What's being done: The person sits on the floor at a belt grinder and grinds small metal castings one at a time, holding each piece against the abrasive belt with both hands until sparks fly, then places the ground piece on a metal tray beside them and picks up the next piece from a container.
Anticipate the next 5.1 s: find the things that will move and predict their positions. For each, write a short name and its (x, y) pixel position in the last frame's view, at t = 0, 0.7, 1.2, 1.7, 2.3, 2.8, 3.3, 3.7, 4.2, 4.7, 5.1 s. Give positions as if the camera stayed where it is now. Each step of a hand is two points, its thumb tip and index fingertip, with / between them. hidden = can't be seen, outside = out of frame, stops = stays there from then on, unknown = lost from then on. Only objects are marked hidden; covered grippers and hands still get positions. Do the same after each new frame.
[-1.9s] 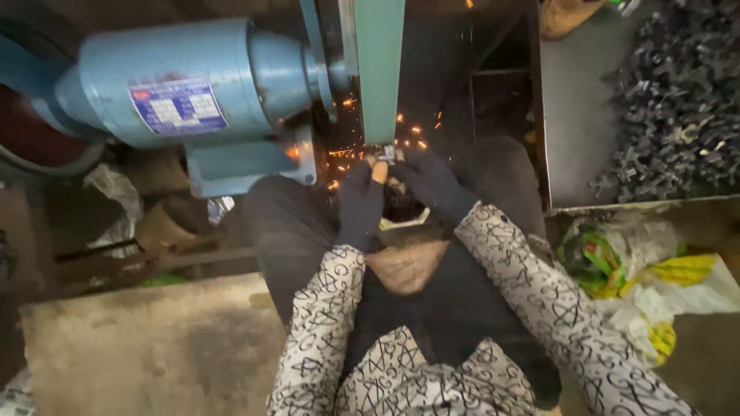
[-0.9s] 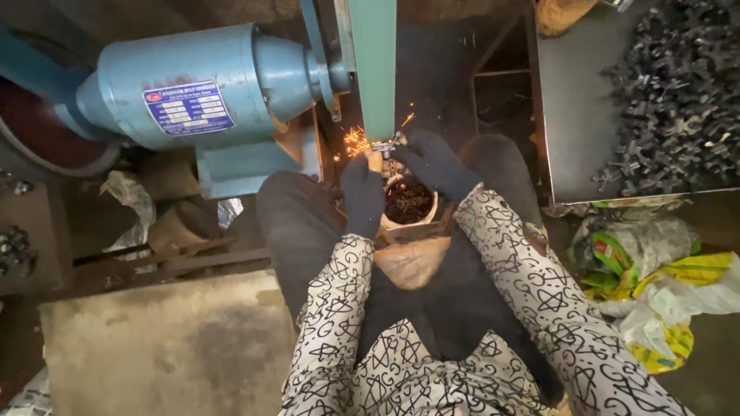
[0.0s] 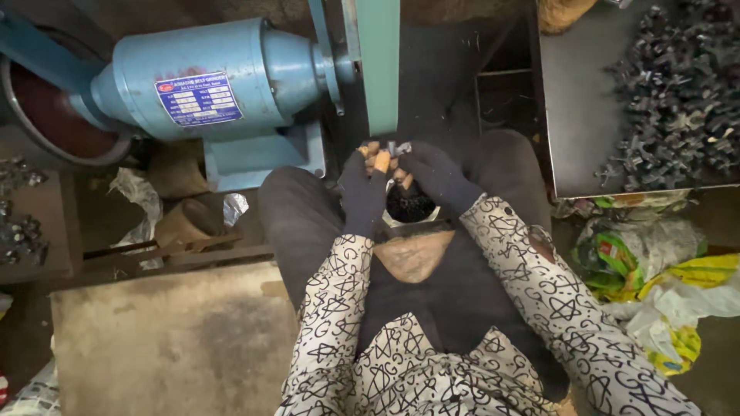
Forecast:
small metal casting: (393, 150) (410, 149) hidden hidden hidden hidden hidden hidden hidden hidden hidden
small metal casting: hidden hidden hidden hidden (426, 157) (395, 171) (389, 149) (397, 144) (395, 155) (401, 148) (401, 155)
left hand: (382, 158)/(376, 147) (396, 165)/(397, 162) (413, 212)/(397, 206) (417, 209)/(402, 202) (403, 151)/(426, 157) (390, 165)/(394, 158) (385, 155)/(386, 163) (398, 160)/(402, 164) (391, 164)/(397, 154) (393, 158)/(392, 160) (389, 161)/(391, 152)
right hand: (401, 156)/(394, 163) (421, 153)/(419, 146) (660, 4)/outside (603, 57)/(625, 46) (430, 161)/(435, 135) (394, 184)/(391, 188) (392, 160)/(390, 172) (403, 154)/(395, 152) (408, 162)/(404, 162) (405, 150)/(405, 157) (413, 173)/(409, 160)

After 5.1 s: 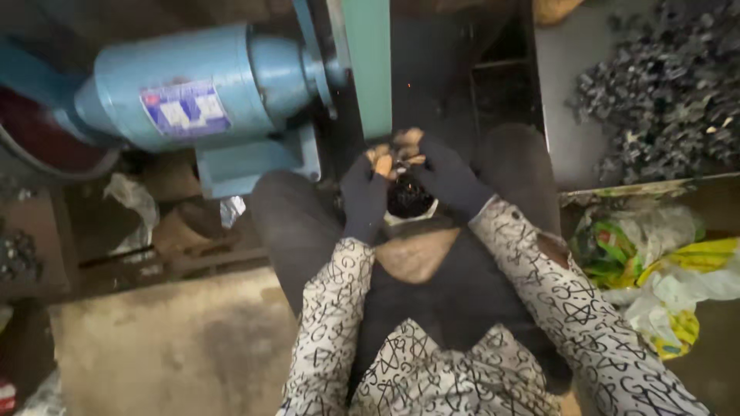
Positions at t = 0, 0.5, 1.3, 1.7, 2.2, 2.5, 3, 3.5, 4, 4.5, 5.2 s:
small metal casting: hidden hidden hidden (415, 176) (388, 155) (384, 145) (392, 145) (394, 153) (384, 143) (394, 154) (387, 145)
left hand: (384, 159)/(386, 149) (378, 151)/(374, 155) (426, 201)/(420, 189) (405, 160)/(421, 162) (376, 155)/(382, 144) (378, 155)/(378, 152) (385, 158)/(385, 149) (387, 160)/(388, 150) (375, 149)/(381, 152) (384, 157)/(387, 153) (377, 156)/(378, 159)
right hand: (409, 171)/(404, 158) (393, 150)/(393, 156) (586, 87)/(593, 77) (437, 159)/(431, 148) (391, 169)/(386, 176) (390, 159)/(387, 160) (397, 155)/(389, 151) (402, 157)/(394, 155) (393, 146)/(396, 148) (409, 157)/(405, 143) (396, 150)/(392, 153)

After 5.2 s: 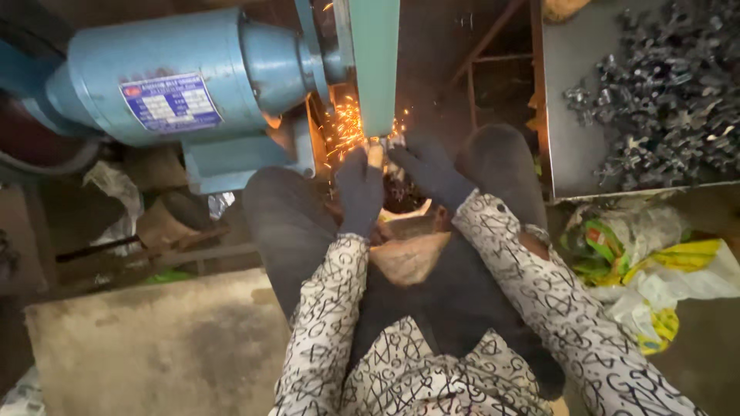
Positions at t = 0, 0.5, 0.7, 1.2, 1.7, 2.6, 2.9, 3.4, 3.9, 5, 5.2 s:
small metal casting: hidden hidden hidden (388, 170) (378, 145) (395, 139) (387, 153) (393, 142) (389, 162) hidden hidden
left hand: (373, 153)/(374, 157) (419, 205)/(419, 196) (401, 191)/(449, 191) (377, 164)/(382, 149) (374, 160)/(375, 153) (391, 159)/(394, 159) (383, 160)/(390, 149) (382, 150)/(389, 148) (380, 164)/(377, 147) (429, 204)/(421, 192) (426, 193)/(418, 186)
right hand: (393, 148)/(388, 151) (541, 109)/(546, 83) (578, 79)/(583, 72) (401, 178)/(405, 177) (385, 159)/(375, 161) (399, 150)/(392, 150) (398, 159)/(391, 161) (400, 144)/(401, 149) (400, 177)/(393, 170) (573, 126)/(596, 113) (570, 125)/(580, 123)

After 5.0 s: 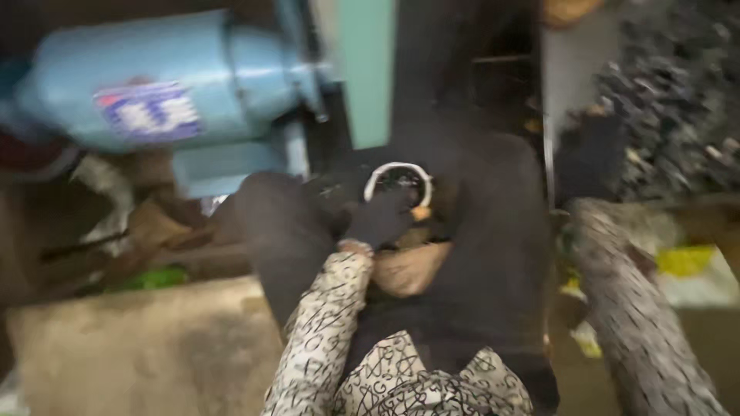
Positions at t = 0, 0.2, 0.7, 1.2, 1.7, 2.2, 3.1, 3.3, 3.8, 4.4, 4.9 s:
small metal casting: hidden hidden (375, 180) (376, 153) (387, 145) (383, 161) (383, 171) (381, 159) (390, 146) hidden hidden
left hand: (425, 211)/(417, 198) (422, 200)/(414, 192) (360, 160)/(370, 150) (370, 158)/(375, 157) (381, 159)/(383, 156) (377, 167)/(384, 157) (371, 171)/(370, 156) (367, 164)/(353, 151) (374, 160)/(375, 160) (419, 201)/(409, 186) (369, 159)/(374, 148)
right hand: (574, 133)/(596, 121) (570, 132)/(581, 130) (391, 183)/(386, 179) (379, 161)/(381, 167) (390, 160)/(382, 157) (391, 171)/(386, 173) (397, 185)/(386, 175) (390, 163)/(383, 166) (399, 153)/(393, 147) (586, 86)/(590, 84) (395, 176)/(396, 161)

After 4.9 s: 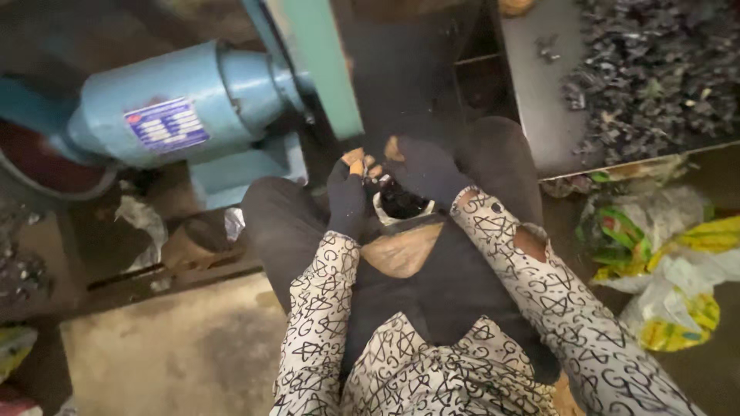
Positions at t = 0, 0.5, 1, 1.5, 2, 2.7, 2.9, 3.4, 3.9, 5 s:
small metal casting: (375, 171) (358, 146) (370, 143) (369, 151) (367, 143) (370, 159) (364, 142) (375, 142) hidden hidden
small metal casting: (548, 50) (548, 50) (548, 50) (548, 50) (548, 50) (548, 50) (548, 50) (548, 50) (498, 54) (363, 151)
left hand: (359, 157)/(363, 148) (355, 157)/(358, 148) (363, 155)/(364, 154) (365, 160)/(372, 152) (362, 153)/(367, 154) (362, 166)/(357, 152) (357, 157)/(355, 151) (367, 150)/(370, 150) (414, 188)/(416, 183) (358, 156)/(364, 160)
right hand: (378, 165)/(380, 153) (364, 156)/(359, 155) (373, 153)/(367, 155) (381, 159)/(382, 159) (379, 138)/(379, 141) (378, 166)/(373, 169) (369, 151)/(366, 155) (385, 149)/(379, 148) (488, 59)/(497, 49) (367, 161)/(370, 165)

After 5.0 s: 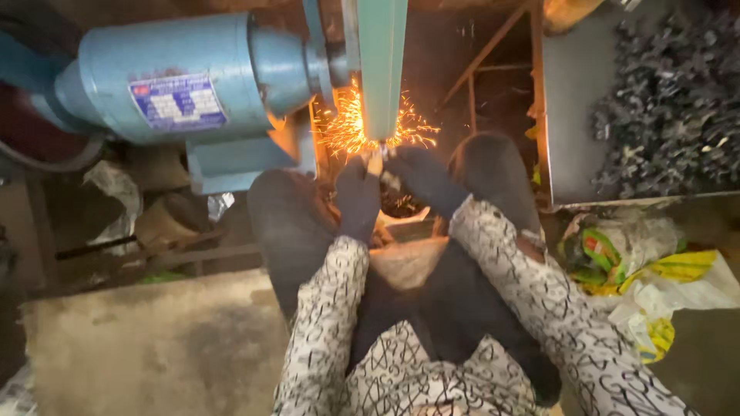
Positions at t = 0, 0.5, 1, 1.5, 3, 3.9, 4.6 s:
small metal casting: (383, 151) (395, 141) (394, 159) (396, 144) hidden hidden hidden
small metal casting: hidden hidden hidden hidden hidden (384, 171) (385, 150)
left hand: (377, 156)/(381, 161) (391, 156)/(395, 160) (385, 164)/(394, 155) (387, 154)/(392, 155) (413, 205)/(410, 192) (373, 163)/(381, 154) (380, 162)/(384, 155)
right hand: (385, 162)/(386, 166) (399, 154)/(390, 155) (398, 170)/(389, 167) (403, 150)/(402, 157) (576, 103)/(599, 95) (386, 185)/(383, 194) (393, 163)/(387, 160)

